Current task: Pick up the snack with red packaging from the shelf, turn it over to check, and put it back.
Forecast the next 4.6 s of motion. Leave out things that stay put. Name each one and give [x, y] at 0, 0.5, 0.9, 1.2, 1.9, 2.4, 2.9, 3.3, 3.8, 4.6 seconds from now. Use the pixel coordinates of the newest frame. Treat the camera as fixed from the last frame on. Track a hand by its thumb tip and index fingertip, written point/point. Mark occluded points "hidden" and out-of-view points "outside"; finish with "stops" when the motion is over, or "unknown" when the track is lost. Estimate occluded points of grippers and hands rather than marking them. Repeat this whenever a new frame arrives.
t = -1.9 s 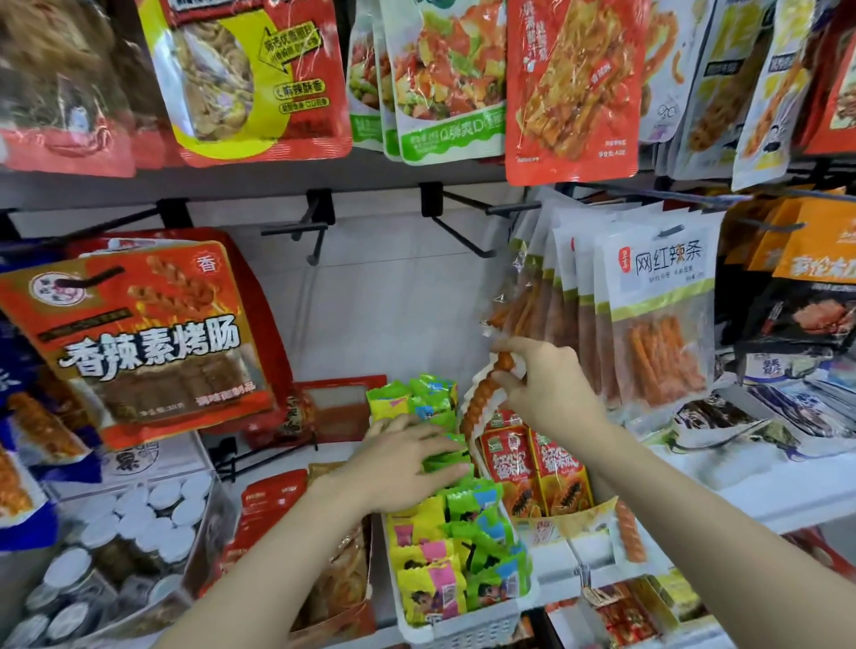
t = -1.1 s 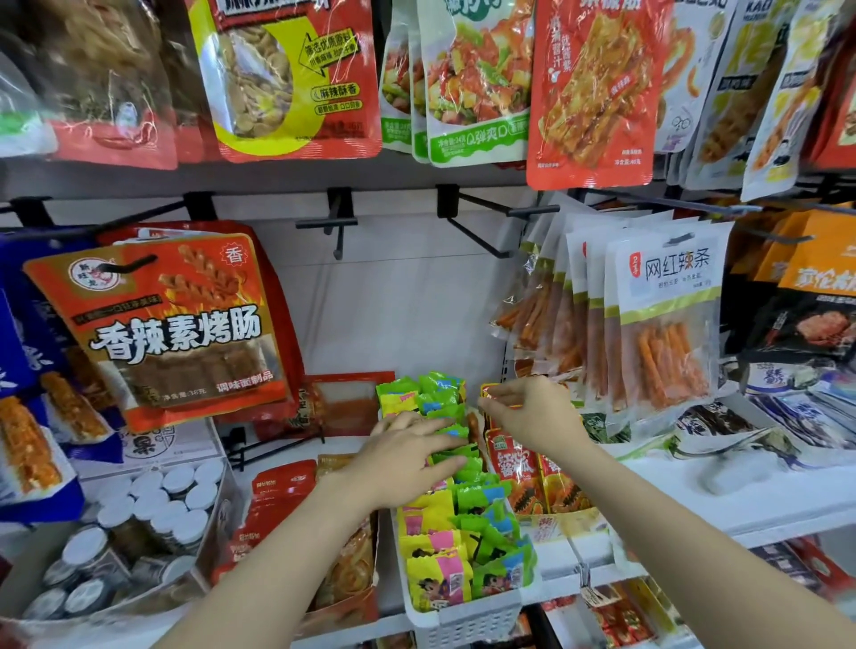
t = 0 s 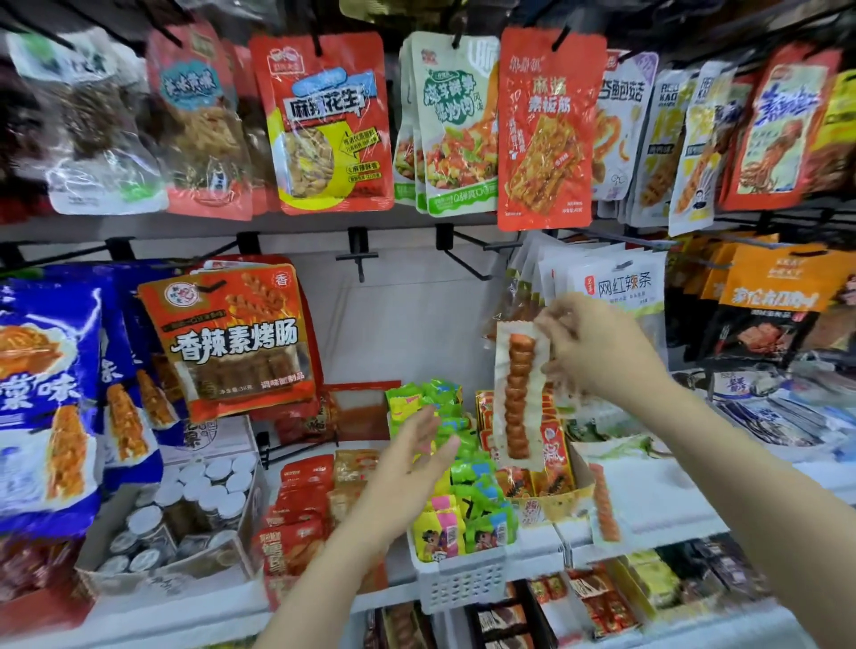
yellow-backed sausage snack packet: [519, 395] [492, 429] [492, 436] [493, 443] [500, 434] [512, 438] [530, 415] [502, 434] [485, 456] hidden
left hand: [459, 440]/[440, 400] [447, 505]/[465, 490] [437, 478]/[482, 471] [485, 513]/[466, 471] [456, 488]/[476, 479] [466, 475]/[457, 439] [512, 475]/[499, 446] [483, 481]/[480, 460] [465, 465]/[477, 456] [441, 526]/[438, 456]
right hand: [538, 316]/[538, 324] [533, 340]/[530, 347] [531, 351]/[524, 365] [533, 337]/[501, 364] [515, 358]/[503, 359] [546, 395]/[532, 371] [540, 383]/[541, 364] [502, 402]/[506, 389] [480, 441]/[489, 440] [466, 520]/[467, 467]

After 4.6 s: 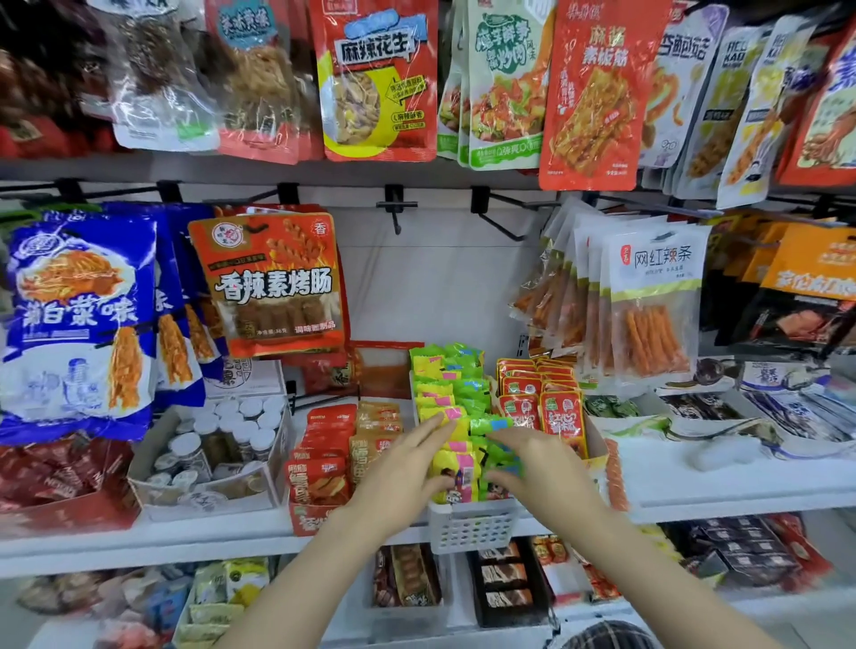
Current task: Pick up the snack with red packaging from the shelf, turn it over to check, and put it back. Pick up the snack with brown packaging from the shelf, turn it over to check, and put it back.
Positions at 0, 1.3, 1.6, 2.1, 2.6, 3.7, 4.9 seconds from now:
red fish tofu packet: [317, 483] [315, 474] [319, 474] [314, 437] [305, 436] [309, 437] [303, 488]
left hand: [456, 474]/[458, 411] [295, 471]/[291, 469] [300, 471]/[300, 463] [298, 451]/[309, 437] [310, 467]/[350, 464] [276, 449]/[314, 445] [306, 483]/[313, 474]
right hand: [481, 470]/[484, 423] [321, 472]/[328, 461] [329, 454]/[334, 449] [338, 386]/[333, 399] [331, 395]/[324, 399] [339, 407]/[335, 400] [335, 482]/[313, 475]

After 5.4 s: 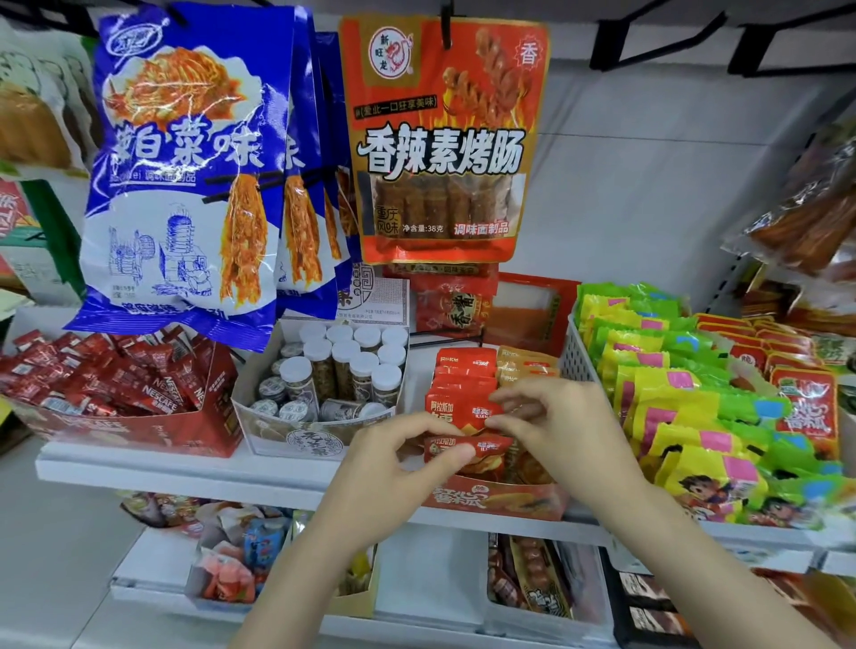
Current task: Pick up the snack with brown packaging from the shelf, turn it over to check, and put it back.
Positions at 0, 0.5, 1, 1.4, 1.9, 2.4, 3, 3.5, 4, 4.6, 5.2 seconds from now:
red fish tofu packet: [461, 415] [465, 425] [548, 335] [519, 363] [499, 376] [510, 367] [506, 368] [484, 376] [545, 346] [460, 429] [468, 430]
left hand: [471, 446]/[467, 437] [448, 429]/[456, 456] [428, 396]/[453, 406] [438, 389]/[479, 399] [466, 424]/[472, 383] [496, 436]/[502, 392] [455, 413]/[471, 409] [460, 406]/[471, 366] [515, 486]/[500, 401] [455, 472]/[434, 449] [463, 410]/[466, 452]
right hand: [483, 422]/[487, 400] [482, 404]/[475, 404] [589, 286]/[587, 283] [547, 310]/[545, 312] [526, 322]/[543, 318] [502, 340]/[502, 331] [522, 341]/[512, 328] [505, 333]/[497, 332] [564, 305]/[541, 312] [466, 434]/[451, 432] [481, 448]/[479, 460]

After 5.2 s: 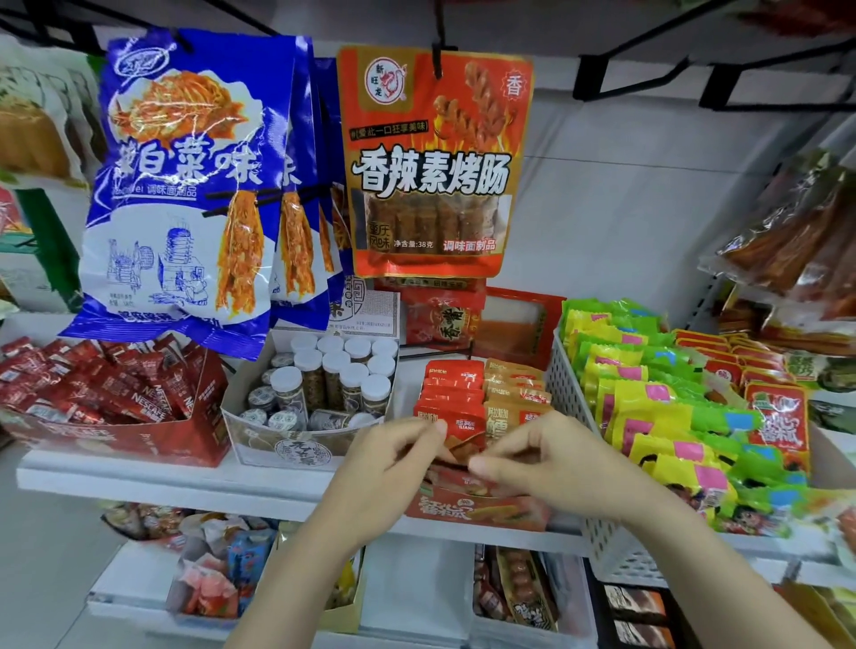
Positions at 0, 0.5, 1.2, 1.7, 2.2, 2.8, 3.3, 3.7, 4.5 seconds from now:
red fish tofu packet: [455, 439] [457, 476] [460, 534] [453, 540] [461, 468] hidden hidden hidden hidden
red fish tofu packet: hidden [451, 415] [463, 429] [460, 439] [469, 412] [516, 380] [466, 379] [457, 377] [491, 366]
left hand: [450, 420]/[452, 461] [457, 428]/[464, 480] [497, 594]/[501, 485] [437, 573]/[479, 474] [442, 457]/[434, 453] [462, 401]/[464, 452] [447, 425]/[455, 386] [445, 403]/[456, 358] [467, 434]/[472, 395]
right hand: [466, 456]/[465, 469] [457, 426]/[460, 420] [491, 408]/[490, 397] [478, 419]/[476, 406] [494, 391]/[493, 384] [535, 330]/[549, 333] [489, 322]/[496, 326] [470, 338]/[503, 307] [516, 337]/[503, 322]

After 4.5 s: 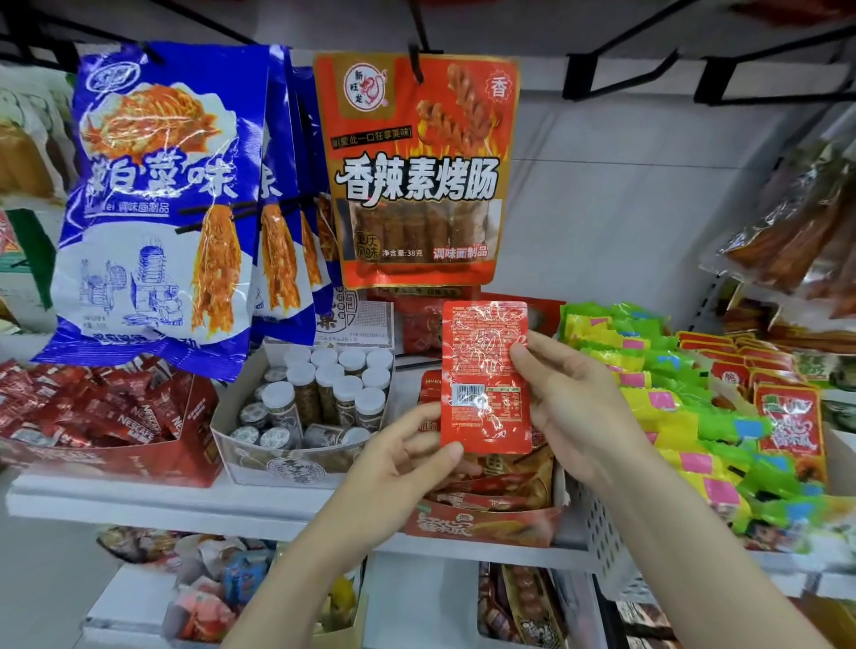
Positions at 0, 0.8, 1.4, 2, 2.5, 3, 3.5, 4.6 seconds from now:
red fish tofu packet: [486, 377] [502, 400] [536, 356] [452, 441] [447, 441] hidden hidden hidden
red fish tofu packet: hidden hidden hidden hidden hidden hidden [437, 428] [500, 385]
left hand: [462, 450]/[467, 408] [492, 449]/[497, 394] [493, 510]/[486, 430] [459, 507]/[441, 479] [462, 483]/[426, 440] [463, 421]/[470, 440] [473, 460]/[478, 470] [457, 442]/[476, 431]
right hand: [511, 346]/[498, 331] [498, 362]/[475, 367] [573, 326]/[548, 311] [475, 430]/[454, 429] [471, 436]/[459, 464] [497, 475]/[461, 472] [464, 434]/[456, 427] [529, 338]/[530, 346]

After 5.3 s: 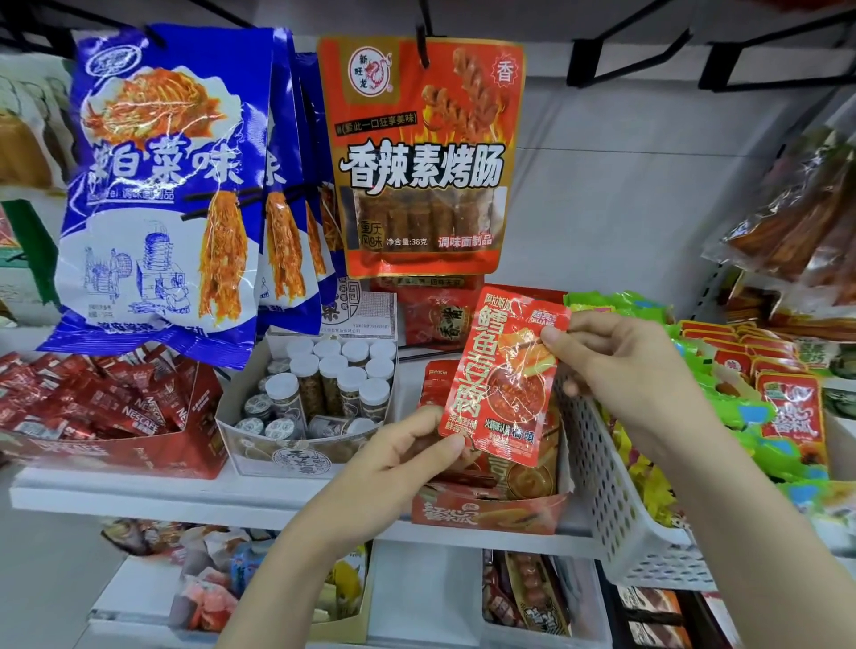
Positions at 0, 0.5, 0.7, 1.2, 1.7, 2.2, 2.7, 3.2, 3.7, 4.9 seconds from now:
red fish tofu packet: [504, 375] [544, 358] [717, 369] [712, 464] outside outside outside outside stops
left hand: [459, 439]/[481, 427] [501, 472]/[489, 427] [527, 561]/[519, 488] [533, 510]/[509, 465] [613, 495]/[602, 380] outside outside [522, 398]/[511, 371] [443, 511]/[448, 463] [447, 473]/[465, 472]
right hand: [543, 327]/[542, 340] [588, 320]/[587, 332] [806, 339]/[799, 356] [806, 454]/[804, 432] outside outside outside [709, 439]/[689, 425] [478, 486]/[453, 444] [453, 429]/[461, 411]

